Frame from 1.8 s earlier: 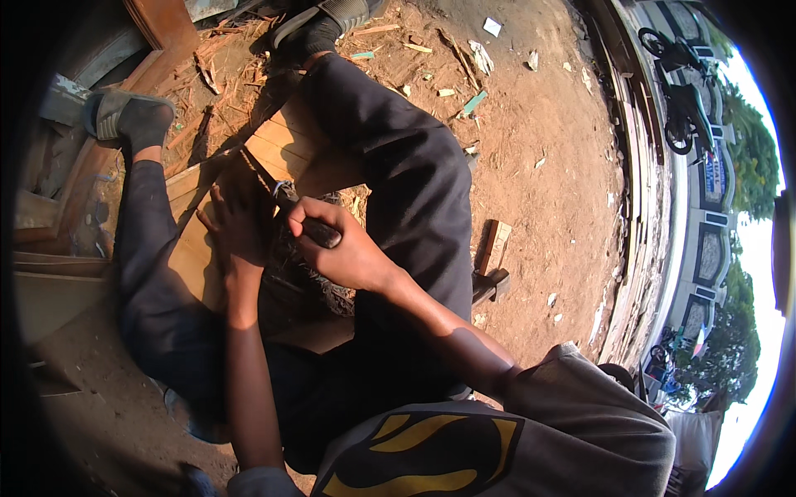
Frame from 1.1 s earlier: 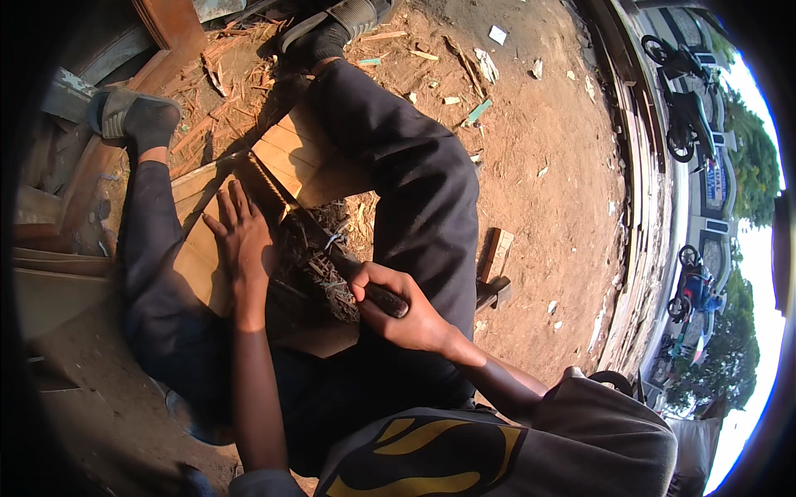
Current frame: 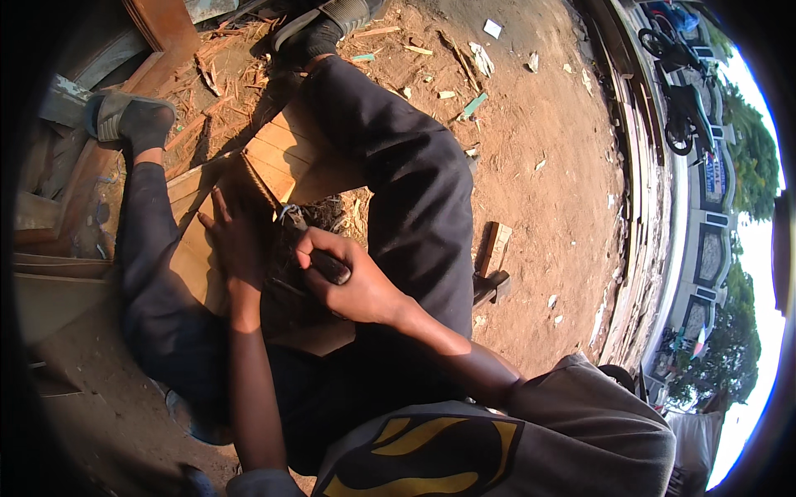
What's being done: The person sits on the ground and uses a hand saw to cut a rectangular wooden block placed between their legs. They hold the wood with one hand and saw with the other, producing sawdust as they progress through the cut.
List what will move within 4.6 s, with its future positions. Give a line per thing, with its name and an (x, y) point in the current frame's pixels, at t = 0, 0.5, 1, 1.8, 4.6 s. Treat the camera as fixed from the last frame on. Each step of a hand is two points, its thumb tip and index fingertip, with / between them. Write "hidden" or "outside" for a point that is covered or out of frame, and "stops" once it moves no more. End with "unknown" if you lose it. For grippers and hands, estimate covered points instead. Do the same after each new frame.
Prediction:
hand saw with dark wooden handle: (286, 212) (279, 188) (277, 170) (289, 183) (299, 200)
right hand: (312, 271)/(313, 266) (300, 256)/(302, 248) (299, 229)/(302, 220) (327, 231)/(327, 206) (337, 242)/(348, 259)

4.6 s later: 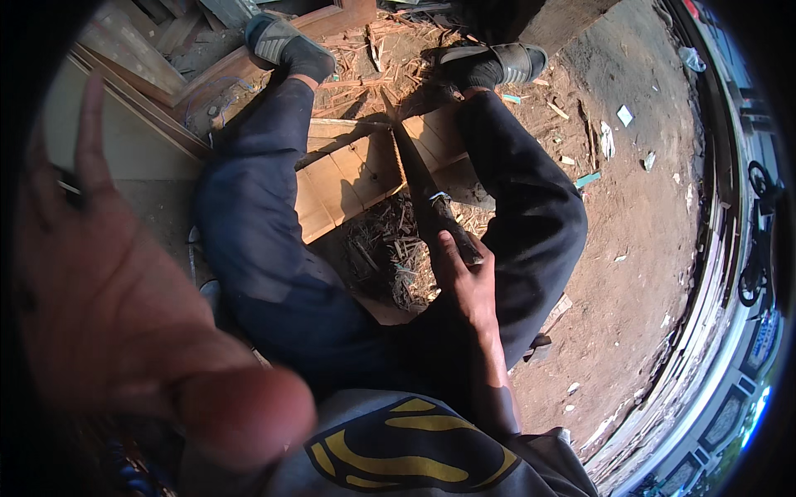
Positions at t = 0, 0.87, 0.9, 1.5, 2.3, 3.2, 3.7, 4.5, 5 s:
hand saw with dark wooden handle: (425, 189) (424, 195) (421, 196) (416, 214) (411, 214) (410, 189) (409, 183) stops
right hand: (441, 235)/(441, 253) (437, 244)/(437, 266) (438, 245)/(437, 267) (431, 262)/(430, 282) (417, 258)/(419, 278) (423, 242)/(421, 254) (415, 231)/(416, 243) (417, 230)/(419, 249) (421, 227)/(418, 242)

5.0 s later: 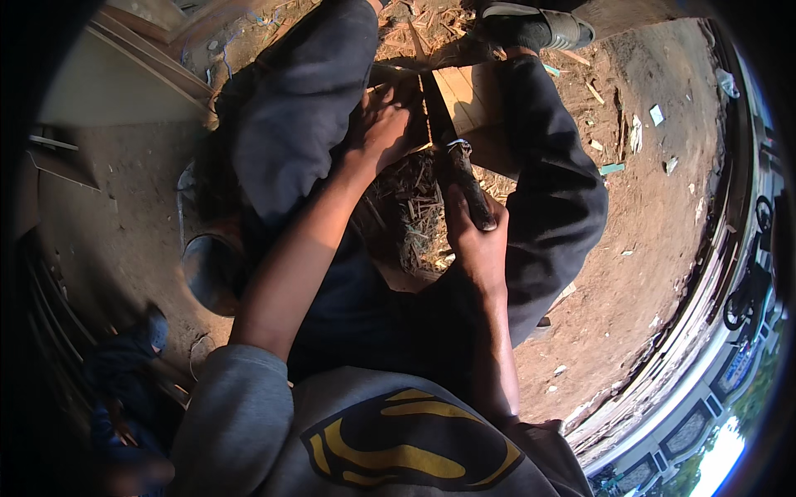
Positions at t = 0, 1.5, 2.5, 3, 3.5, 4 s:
hand saw with dark wooden handle: (446, 134) (455, 208) (451, 155) (447, 133) (447, 131) (447, 144)
left hand: (396, 122)/(396, 124) (398, 112)/(393, 80) (391, 115)/(395, 82) (391, 114)/(394, 83) (392, 117)/(393, 88) (397, 121)/(394, 89)
right hand: (455, 194)/(449, 210) (457, 270)/(456, 278) (455, 218)/(453, 232) (450, 204)/(450, 220) (450, 198)/(450, 215) (458, 205)/(456, 220)

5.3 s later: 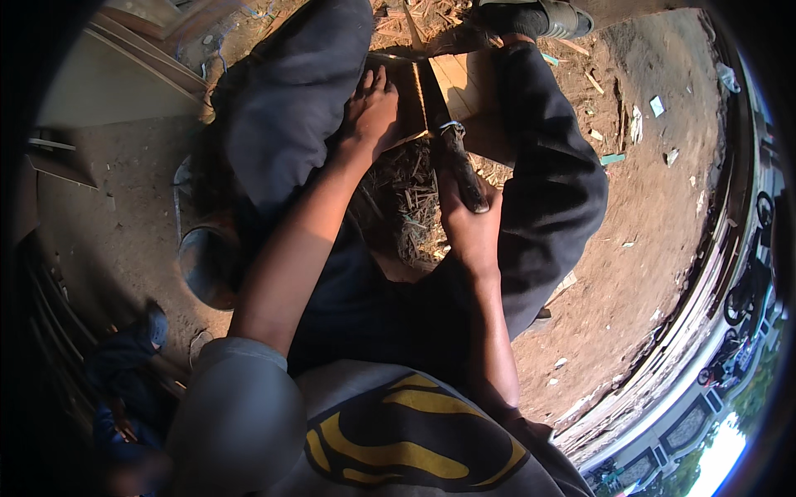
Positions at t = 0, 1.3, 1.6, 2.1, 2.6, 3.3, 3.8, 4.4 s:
hand saw with dark wooden handle: (442, 122) (442, 106) (444, 186) (443, 172) (439, 137) (446, 175) (451, 188) (437, 140)
left hand: (384, 108)/(384, 83) (383, 103)/(380, 72) stops
right hand: (444, 182)/(444, 194) (444, 169)/(443, 180) (454, 258)/(449, 260) (453, 240)/(450, 249) (448, 201)/(447, 216) (451, 247)/(450, 251) (458, 262)/(455, 265) (445, 205)/(446, 221)

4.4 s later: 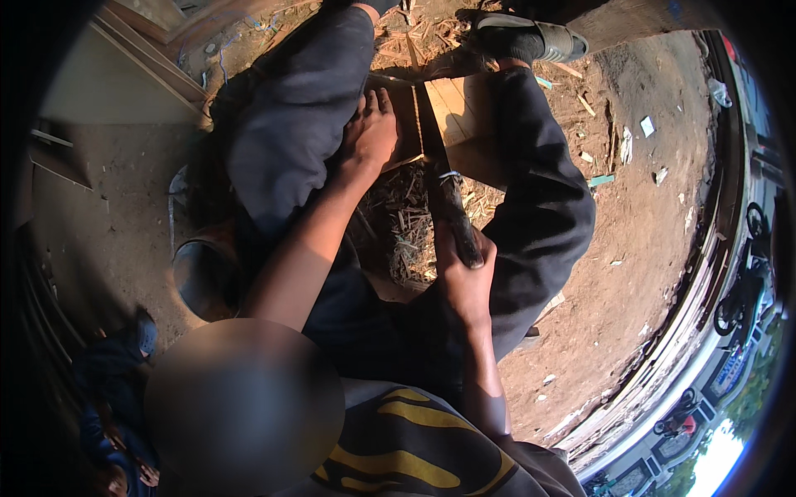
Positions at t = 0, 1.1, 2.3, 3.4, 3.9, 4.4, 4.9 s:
hand saw with dark wooden handle: (438, 165) (443, 158) (440, 151) (444, 169) (442, 192) (447, 201) (443, 198)
right hand: (443, 229)/(443, 244) (449, 220)/(446, 232) (445, 211)/(444, 222) (447, 234)/(444, 249) (441, 257)/(436, 262) (450, 265)/(447, 275) (449, 265)/(444, 272)

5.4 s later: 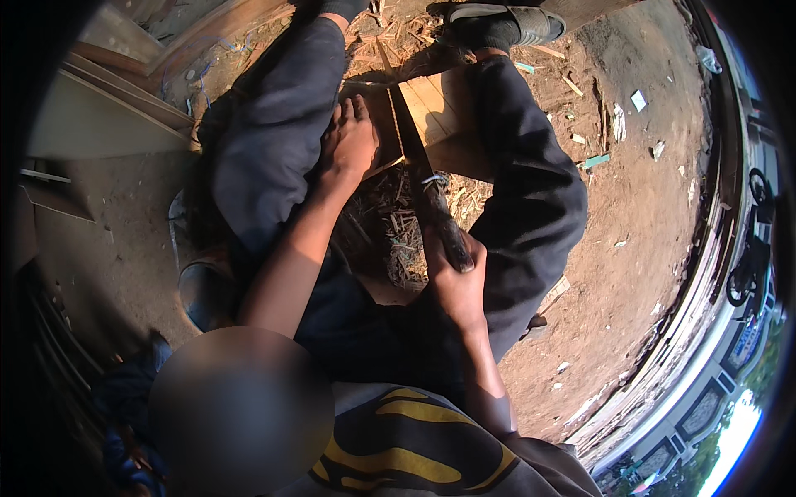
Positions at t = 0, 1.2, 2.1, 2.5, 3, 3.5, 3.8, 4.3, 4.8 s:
hand saw with dark wooden handle: (422, 169) (434, 211) (430, 216) (423, 156) (432, 188) (433, 194) (423, 129) stops
right hand: (431, 235)/(429, 246) (443, 279)/(440, 280) (438, 275)/(435, 275) (435, 235)/(434, 242) (441, 255)/(439, 261) (443, 258)/(441, 267) (431, 190)/(431, 204) (430, 193)/(428, 202) (431, 206)/(431, 216)

